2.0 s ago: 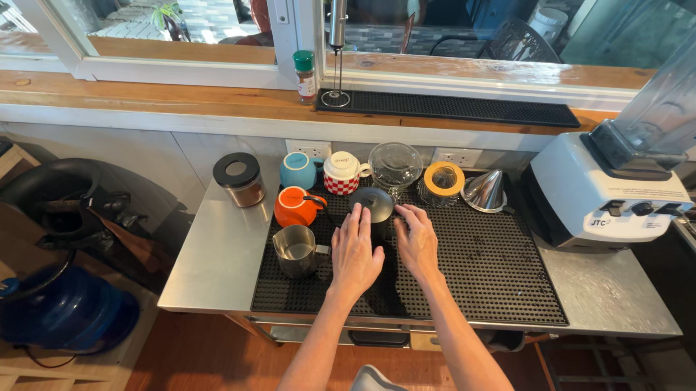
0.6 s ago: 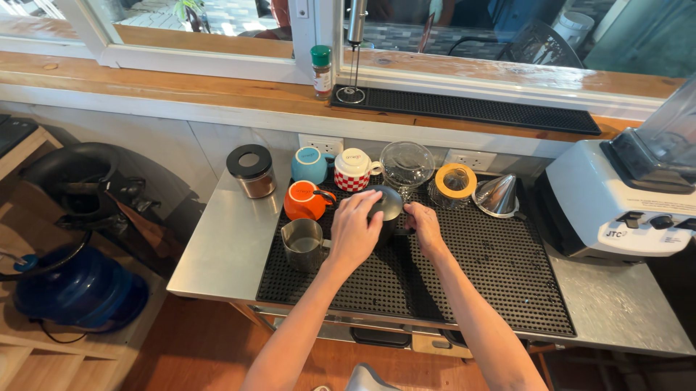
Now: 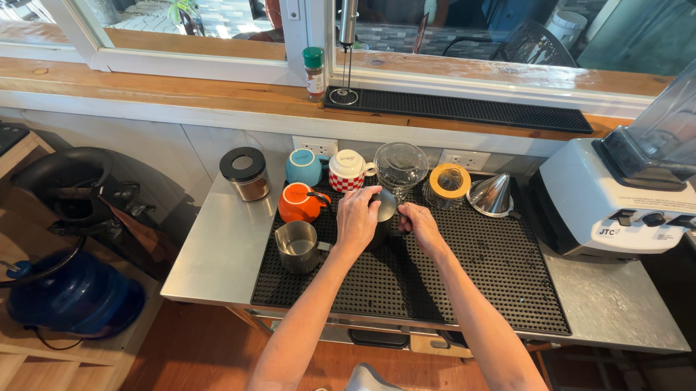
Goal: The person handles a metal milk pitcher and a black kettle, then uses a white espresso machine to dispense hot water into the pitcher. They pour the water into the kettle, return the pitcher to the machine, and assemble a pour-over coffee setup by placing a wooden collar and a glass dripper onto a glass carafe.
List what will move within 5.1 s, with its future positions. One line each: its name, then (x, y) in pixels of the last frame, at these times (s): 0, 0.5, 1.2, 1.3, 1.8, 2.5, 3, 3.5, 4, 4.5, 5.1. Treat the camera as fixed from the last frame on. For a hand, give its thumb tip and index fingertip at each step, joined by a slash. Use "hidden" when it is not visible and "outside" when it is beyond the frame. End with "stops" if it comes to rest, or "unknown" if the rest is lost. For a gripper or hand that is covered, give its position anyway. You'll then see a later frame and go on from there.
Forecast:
black gooseneck kettle: (384, 222) (378, 230) (375, 242) (368, 246) (281, 284) outside outside hidden hidden hidden hidden
round black kettle lid: (384, 204) (382, 211) (382, 222) (373, 228) (277, 260) outside hidden hidden hidden hidden hidden
steel milk pitcher: (297, 247) (297, 247) (307, 248) (302, 251) (196, 325) outside outside hidden hidden hidden hidden
left hand: (379, 203)/(379, 188) (348, 263)/(345, 255) (351, 261)/(341, 246) (337, 262)/(335, 252) (200, 367)/(218, 373) outside outside unknown
right hand: (401, 207)/(404, 220) (411, 215)/(417, 228) (415, 227)/(423, 244) (405, 230)/(413, 245) (318, 234)/(334, 247) outside outside unknown

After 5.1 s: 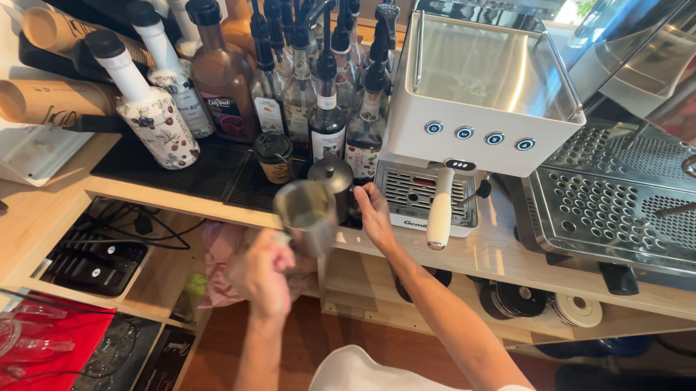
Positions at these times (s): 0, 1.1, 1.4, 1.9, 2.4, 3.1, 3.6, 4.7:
black gooseneck kettle: (335, 191) (363, 208) stops
round black kettle lid: (331, 175) (364, 192) stops
steel milk pitcher: (308, 216) (415, 216) (415, 212) (397, 219) (414, 208) (450, 206) (426, 195) (432, 201)
left hand: (272, 247)/(278, 254) (422, 242)/(428, 242) (430, 242)/(429, 234) (434, 266)/(429, 231) (428, 287)/(435, 264) (428, 289)/(433, 275) (419, 280)/(424, 266) (425, 270)/(418, 241)
right hand: (357, 187)/(356, 198) (429, 245)/(427, 236) (435, 236)/(427, 229) (430, 228)/(422, 228) (451, 202)/(438, 205) (469, 197)/(459, 204) (443, 205)/(436, 204) (470, 199)/(479, 158)

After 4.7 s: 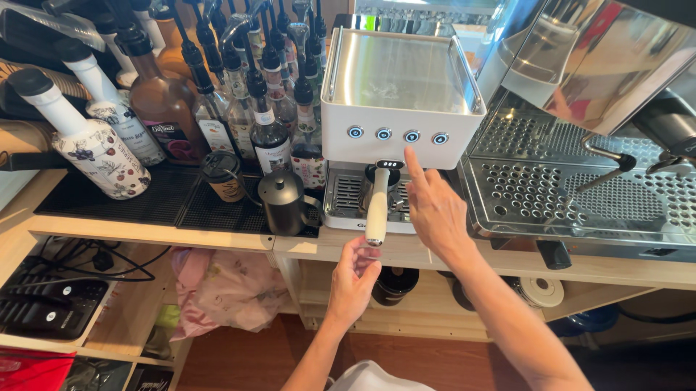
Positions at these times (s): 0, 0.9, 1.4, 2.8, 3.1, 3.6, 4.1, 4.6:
black gooseneck kettle: (284, 204) (284, 204) (284, 204) (284, 204) (284, 204) (266, 203) (241, 219) (197, 255)
round black kettle lid: (281, 187) (281, 187) (281, 187) (281, 187) (281, 187) (263, 184) (234, 205) (232, 229)
left hand: (379, 264)/(370, 237) (378, 262)/(365, 233) (382, 264)/(364, 231) (324, 229)/(307, 210) (316, 223)/(298, 212) (299, 225)/(304, 208) (288, 226)/(290, 224) (305, 260)/(305, 255)
right hand: (410, 190)/(411, 150) (425, 198)/(431, 159) (412, 248)/(406, 238) (343, 292)/(340, 282) (319, 276)/(325, 266) (280, 249)/(296, 204) (271, 209)/(279, 184) (276, 221)/(281, 208)

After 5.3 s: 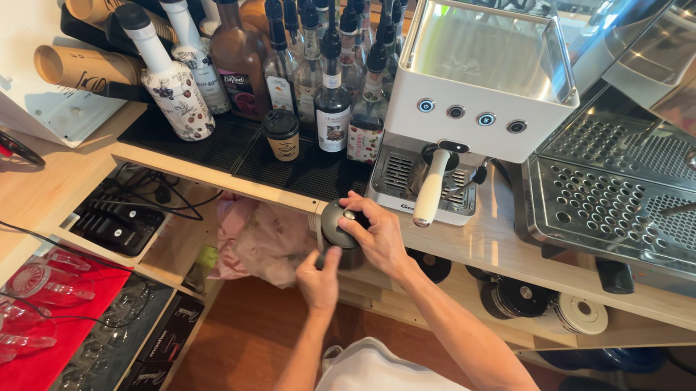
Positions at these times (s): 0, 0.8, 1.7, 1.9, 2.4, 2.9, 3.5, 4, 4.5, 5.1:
black gooseneck kettle: (343, 237) (285, 209) (286, 215) (302, 203) (337, 188) (338, 188) (339, 171) stops
round black kettle lid: (343, 223) (337, 227) (300, 178) (301, 176) (304, 168) stops
left hand: (338, 249)/(332, 263) (268, 217)/(266, 242) (263, 225)/(254, 250) (282, 214)/(280, 235) (326, 203)/(322, 224) (321, 199)/(315, 222) (315, 166)/(308, 187) (314, 174)/(310, 184) (312, 210)/(292, 201) (333, 242)/(318, 231)
right hand: (342, 221)/(347, 211) (340, 226)/(346, 217) (311, 186)/(314, 169) (350, 199)/(347, 185) (410, 241)/(407, 236) (422, 241)/(418, 236) (425, 243)/(422, 237) (436, 229)/(440, 226) (432, 195)/(446, 188) (439, 191)/(447, 186)

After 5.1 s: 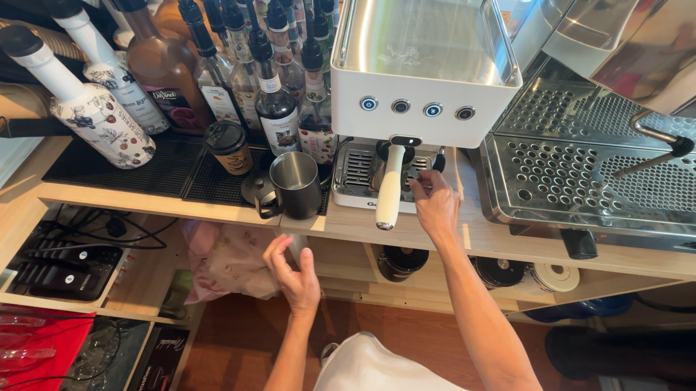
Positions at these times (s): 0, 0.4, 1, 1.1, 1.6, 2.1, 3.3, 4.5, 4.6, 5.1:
left hand: (307, 249)/(290, 240) (337, 260)/(325, 250) (377, 244)/(369, 224) (380, 242)/(371, 218) (383, 249)/(374, 222) (382, 243)/(374, 217) (375, 232)/(367, 193) (369, 230)/(381, 197) stops
right hand: (412, 181)/(420, 175) (415, 181)/(422, 173) (421, 195)/(432, 176) (423, 199)/(434, 181) (420, 215)/(419, 208) (420, 213)/(419, 205) (439, 203)/(441, 180) (420, 175)/(427, 167) stops

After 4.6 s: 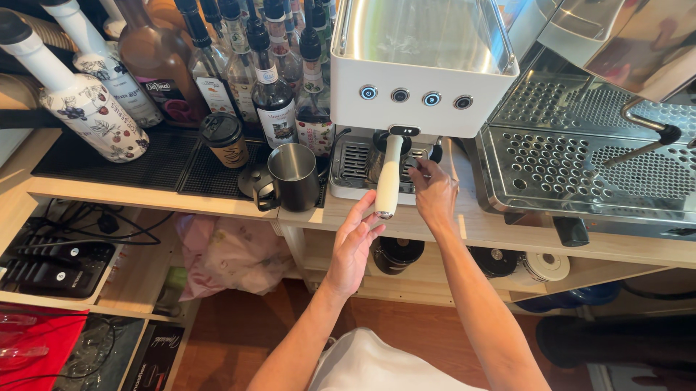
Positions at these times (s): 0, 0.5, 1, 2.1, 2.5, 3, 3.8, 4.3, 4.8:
left hand: (361, 225)/(373, 192) (361, 225)/(374, 192) (368, 226)/(367, 190) (405, 233)/(393, 186) (409, 184)/(421, 139) (397, 142)/(436, 101) (390, 127)/(435, 90) (385, 126)/(428, 87) (384, 123)/(429, 86)

